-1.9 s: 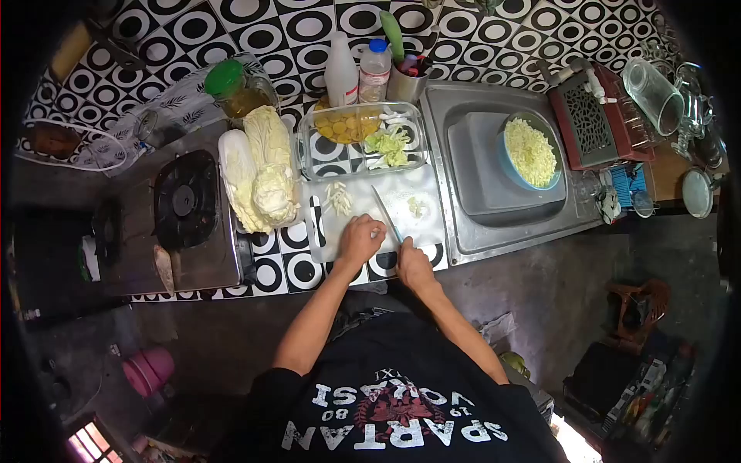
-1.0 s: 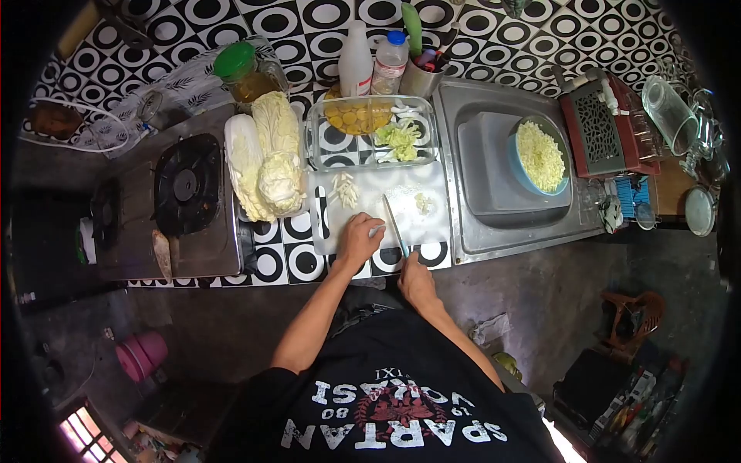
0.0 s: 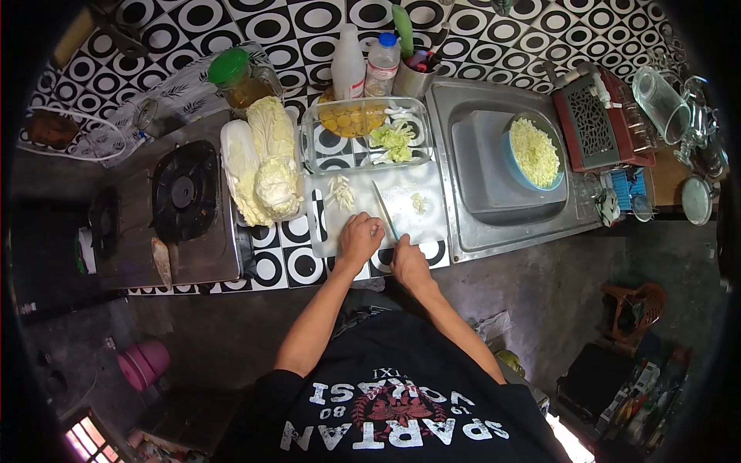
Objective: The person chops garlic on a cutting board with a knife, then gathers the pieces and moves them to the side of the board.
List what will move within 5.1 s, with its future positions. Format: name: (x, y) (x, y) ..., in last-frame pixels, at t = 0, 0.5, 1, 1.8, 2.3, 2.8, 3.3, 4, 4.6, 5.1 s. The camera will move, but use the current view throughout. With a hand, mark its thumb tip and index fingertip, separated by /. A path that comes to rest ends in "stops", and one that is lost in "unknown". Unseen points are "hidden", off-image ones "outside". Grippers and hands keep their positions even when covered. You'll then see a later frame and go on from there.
kitchen knife with blue handle: (389, 219) (386, 218) (384, 219) (420, 224) (433, 229) (447, 228) (466, 222) (434, 241) (443, 231) (426, 214)
left hand: (380, 230)/(380, 225) (379, 229)/(379, 226) (379, 230)/(379, 227) (350, 238)/(351, 228) (430, 241)/(427, 223) (450, 241)/(443, 220) (419, 215)/(405, 198) (369, 218)/(366, 213) (394, 226)/(391, 210) (409, 226)/(412, 205)
right hand: (396, 250)/(404, 246) (393, 249)/(401, 246) (392, 258)/(399, 247) (430, 249)/(437, 253) (451, 241)/(455, 238) (465, 240)/(470, 238) (492, 234)/(494, 238) (456, 256)/(458, 260) (442, 254)/(445, 254) (417, 233)/(424, 237)

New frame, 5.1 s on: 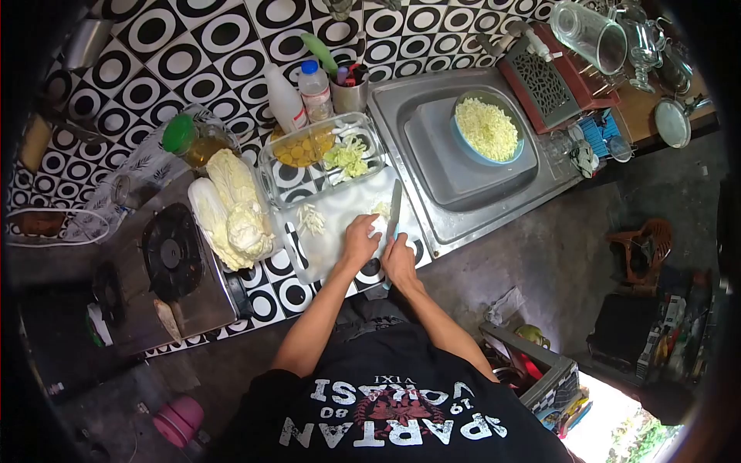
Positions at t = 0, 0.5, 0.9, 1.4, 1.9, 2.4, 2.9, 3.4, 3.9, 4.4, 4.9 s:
kitchen knife with blue handle: (394, 219) (400, 215) (403, 223) (410, 216) (397, 227) (386, 242) (383, 242) (376, 232) (370, 226) (366, 227) (370, 234)
left hand: (381, 234)/(378, 214) (384, 223)/(377, 206) (386, 241)/(390, 216) (325, 237)/(312, 230) (311, 241)/(308, 239) (363, 238)/(362, 237) stops
right hand: (390, 239)/(398, 241) (406, 236)/(411, 234) (415, 238)/(417, 243) (426, 236)/(428, 233) (415, 248)/(417, 245) (403, 260)/(409, 259) (405, 271)/(400, 250) (398, 264)/(392, 239) (390, 259)/(385, 231) (387, 251)/(384, 234) (391, 263)/(387, 242)

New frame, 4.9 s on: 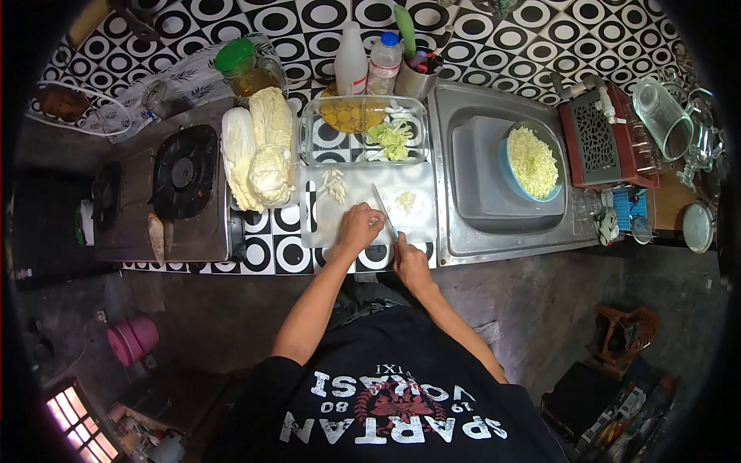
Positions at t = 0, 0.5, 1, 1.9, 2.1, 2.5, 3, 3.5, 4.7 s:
kitchen knife with blue handle: (388, 220) (390, 225) (389, 221) (380, 212) (389, 210) (393, 229) (401, 231) stops
left hand: (381, 223)/(381, 219) (382, 222)/(381, 220) (379, 223)/(380, 220) (379, 223)/(380, 222) (375, 223)/(377, 218) (340, 207)/(334, 199) (335, 189)/(329, 184) stops
right hand: (398, 256)/(402, 234) (399, 258)/(402, 238) (398, 253)/(400, 235) (391, 241)/(393, 224) (397, 238)/(398, 226) (405, 257)/(406, 244) (411, 258)/(412, 246) stops

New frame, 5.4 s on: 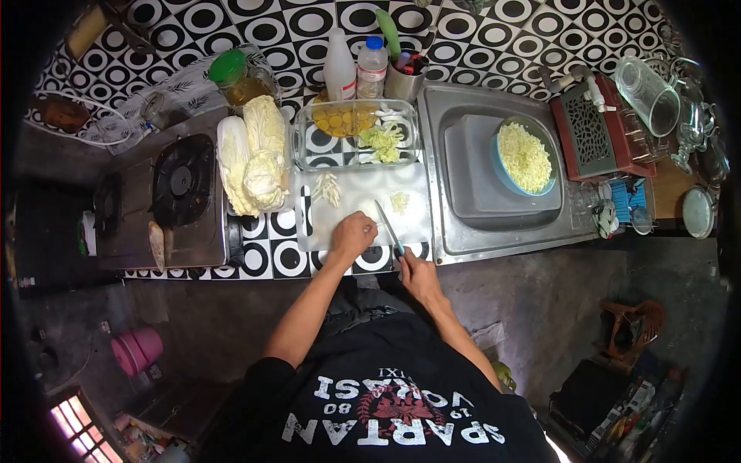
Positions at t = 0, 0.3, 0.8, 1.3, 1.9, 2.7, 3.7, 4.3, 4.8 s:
kitchen knife with blue handle: (391, 234) (391, 234) (387, 226) (383, 219) (380, 215) (379, 223) (377, 224) (377, 238) (397, 224)
left hand: (373, 228)/(373, 228) (373, 226)/(371, 225) (371, 225)/(373, 225) (372, 228)/(374, 225) (374, 228)/(374, 224) (372, 228)/(374, 226) (372, 228)/(371, 226) (350, 227)/(351, 220) (326, 203)/(323, 196)
right hand: (403, 261)/(405, 249) (400, 262)/(404, 250) (397, 250)/(399, 240) (393, 244)/(396, 232) (389, 240)/(391, 231) (386, 248)/(389, 238) (384, 248)/(386, 240) (389, 264)/(391, 249) (407, 249)/(408, 237)

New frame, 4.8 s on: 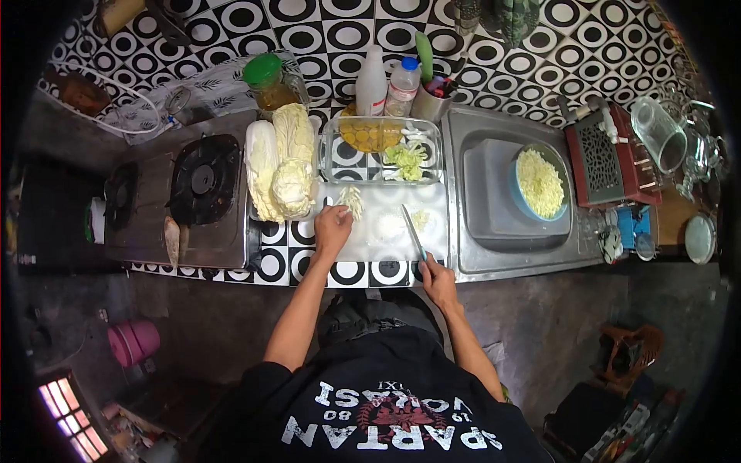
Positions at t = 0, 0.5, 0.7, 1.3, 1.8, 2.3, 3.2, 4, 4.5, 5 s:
kitchen knife with blue handle: (417, 241) (416, 244) (415, 243) (414, 239) (408, 242) (406, 234) (401, 226) (400, 234) stops
left hand: (349, 216)/(346, 208) (348, 199)/(346, 192) (351, 194)/(348, 189) (396, 239)/(396, 233) stops

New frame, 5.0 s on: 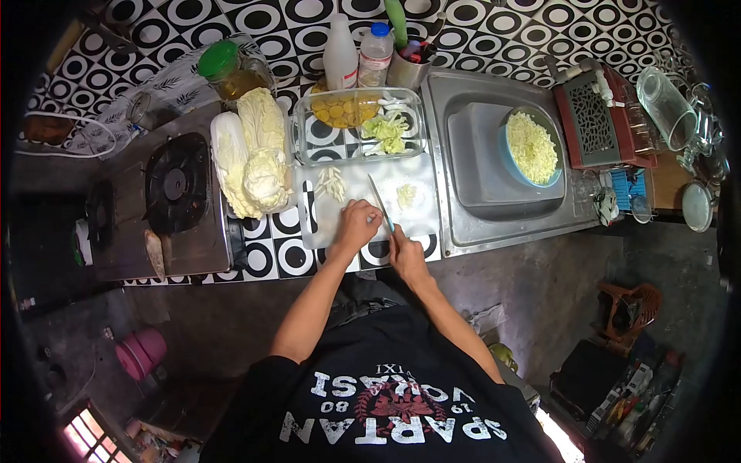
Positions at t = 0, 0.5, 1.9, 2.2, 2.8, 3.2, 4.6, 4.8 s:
kitchen knife with blue handle: (386, 213) (384, 210) (408, 224) (405, 228) (405, 227) (411, 225) (391, 211) (392, 210)
left hand: (378, 218)/(379, 216) (378, 217)/(379, 216) (370, 231)/(383, 214) (365, 226)/(376, 208) (327, 188)/(325, 182) (330, 186)/(332, 183) (385, 220)/(386, 217) (384, 222)/(385, 218)
right hand: (392, 237)/(393, 227) (391, 236)/(392, 222) (418, 254)/(417, 240) (415, 256)/(414, 243) (415, 255)/(414, 243) (419, 250)/(419, 238) (399, 237)/(402, 223) (400, 234)/(402, 225)

